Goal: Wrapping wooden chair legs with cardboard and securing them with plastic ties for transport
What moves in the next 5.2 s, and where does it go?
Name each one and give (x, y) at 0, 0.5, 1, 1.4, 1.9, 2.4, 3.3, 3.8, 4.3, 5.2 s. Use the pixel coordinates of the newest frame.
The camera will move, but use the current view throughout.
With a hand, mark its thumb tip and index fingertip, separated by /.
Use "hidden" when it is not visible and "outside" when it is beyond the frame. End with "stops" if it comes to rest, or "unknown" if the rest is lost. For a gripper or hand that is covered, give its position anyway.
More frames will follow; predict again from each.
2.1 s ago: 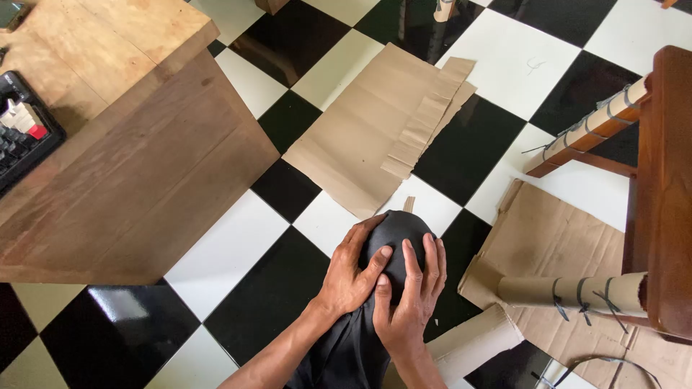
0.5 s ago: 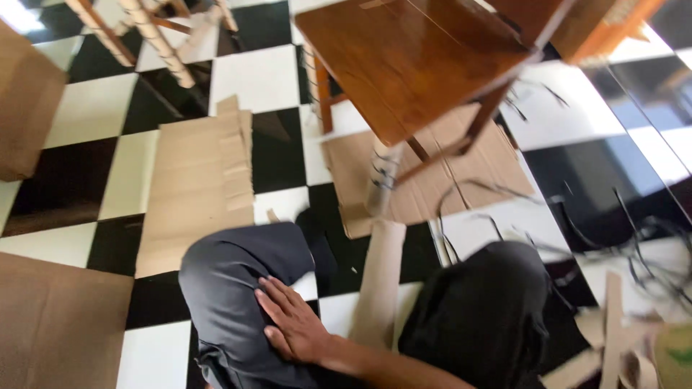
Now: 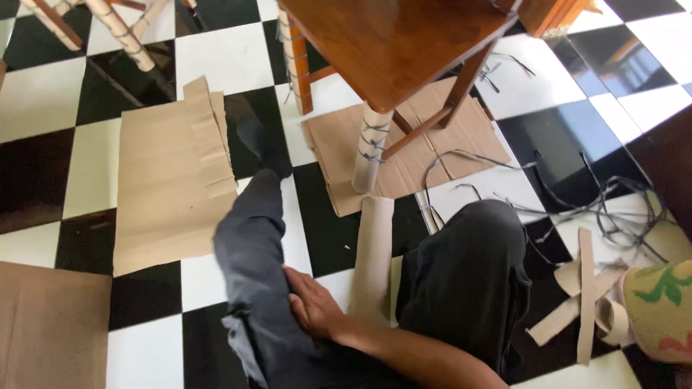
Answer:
short dark plastic tie: (436, 218) (436, 218) (436, 218) (411, 231) (425, 167) (402, 178) (405, 170) (329, 148) (290, 121) (272, 115)
right hand: (292, 298)/(287, 268) (351, 261)/(355, 258) (416, 252)/(422, 252) (428, 256)/(429, 259) (442, 184)/(443, 187) (421, 178)/(422, 174) (447, 193)/(456, 200) (384, 191)/(384, 191) (370, 210)/(372, 205) (342, 206)/(343, 207)

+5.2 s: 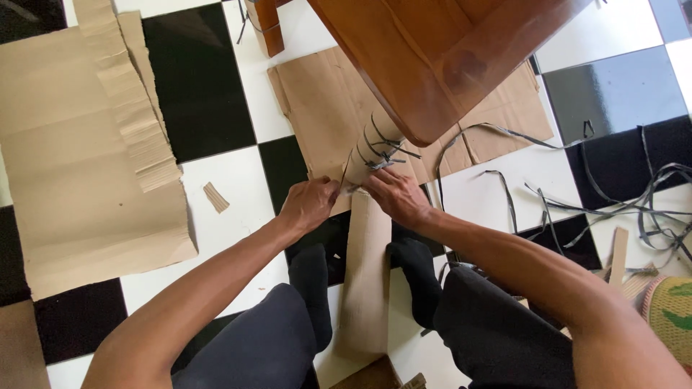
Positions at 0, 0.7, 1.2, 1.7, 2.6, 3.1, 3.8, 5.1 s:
short dark plastic tie: (346, 176) (357, 176) stops
left hand: (333, 192)/(334, 194) (362, 189)/(353, 198) (352, 181)/(363, 178) (358, 188)/(366, 179) (354, 181)/(348, 188) (357, 175)/(351, 192) (348, 169)/(345, 170) (355, 164)/(348, 164)

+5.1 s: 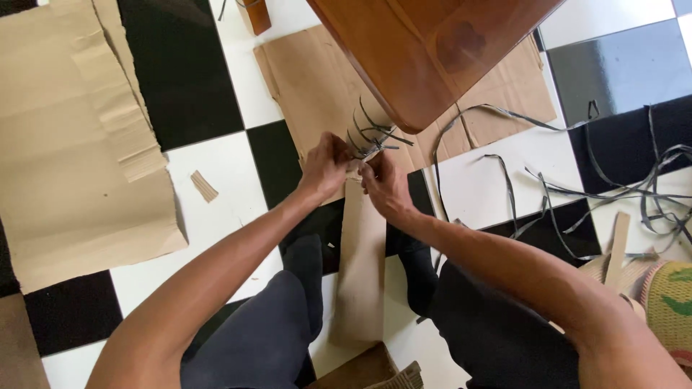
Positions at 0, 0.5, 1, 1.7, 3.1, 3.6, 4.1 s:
left hand: (351, 151)/(343, 149) (352, 162)/(347, 165) stops

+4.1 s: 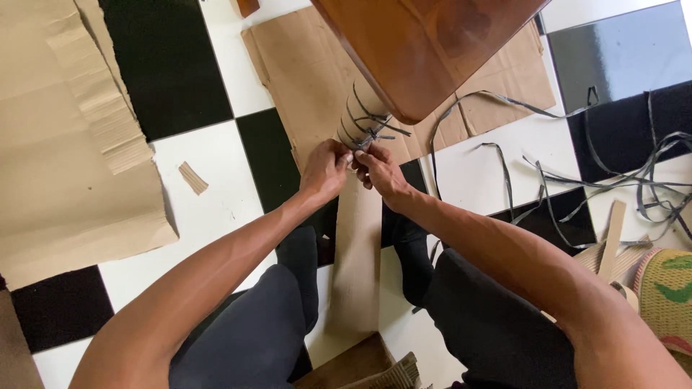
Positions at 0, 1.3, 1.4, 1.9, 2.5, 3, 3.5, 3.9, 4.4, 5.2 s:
short dark plastic tie: (505, 170) (505, 170) (505, 170) (505, 170) (505, 170) (499, 164) (393, 137) (323, 115) (341, 129) (326, 142)
left hand: (347, 157)/(346, 156) (354, 154)/(348, 156) (354, 153)/(350, 156) (341, 166)/(329, 166) (279, 181)/(277, 175) (279, 183)/(277, 178) (321, 131)/(323, 119) (348, 148)/(354, 128) (330, 134)/(337, 130) (313, 162)/(315, 169)
right hand: (359, 154)/(356, 157) (361, 167)/(359, 171) (364, 167)/(361, 171) (407, 163)/(414, 162) (491, 191)/(495, 192) (484, 204)/(493, 198) (412, 133)/(421, 131) (368, 145)/(368, 148) (367, 134)/(376, 133) (366, 174)/(370, 178)

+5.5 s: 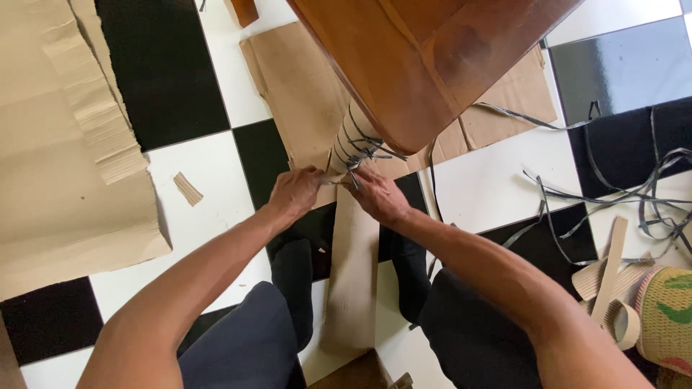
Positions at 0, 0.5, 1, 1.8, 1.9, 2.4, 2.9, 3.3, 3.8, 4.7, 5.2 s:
short dark plastic tie: (329, 173) (335, 180) (336, 182) (340, 176) (340, 174) (342, 175) (342, 175) (340, 173) (344, 176) (350, 166) (345, 169)
left hand: (315, 179)/(319, 187) (326, 193)/(331, 198) (330, 199)/(330, 209) (337, 185)/(333, 178) (335, 179)/(337, 172) (347, 189)/(346, 186) (337, 181)/(343, 182) (332, 173)/(334, 174) (346, 173)/(347, 178) (324, 157)/(329, 160) (340, 164)/(337, 166)
right hand: (345, 183)/(346, 183) (339, 179)/(347, 186) (340, 178)/(346, 180) (342, 182)/(341, 184) (340, 182)/(341, 182) (343, 180)/(349, 179) (347, 183)/(358, 183) (344, 181)/(352, 182) (348, 182)/(356, 181) (374, 176)/(367, 170) (360, 178)/(360, 172)

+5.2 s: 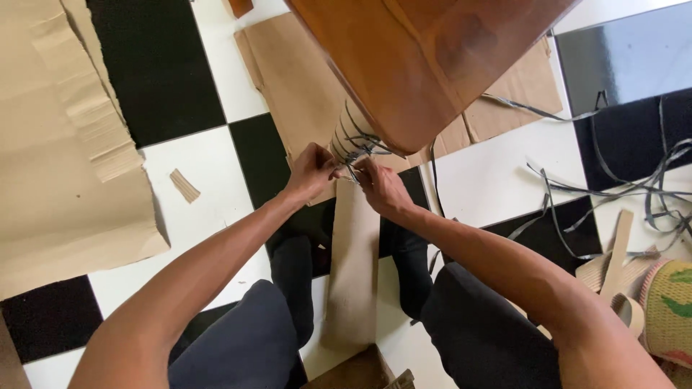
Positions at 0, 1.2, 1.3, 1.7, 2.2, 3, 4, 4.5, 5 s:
left hand: (336, 160)/(333, 161) (342, 170)/(342, 174) (341, 169)/(340, 173) (342, 169)/(338, 174) (338, 171)/(338, 180) (340, 174)/(338, 182) (343, 172)/(340, 179) (340, 170)/(342, 169) (344, 171)/(343, 168)
right hand: (358, 175)/(357, 168) (342, 180)/(336, 185) (340, 181)/(335, 186) (350, 172)/(348, 179) (341, 169)/(345, 172) (347, 170)/(348, 171) (353, 172)/(346, 172) stops

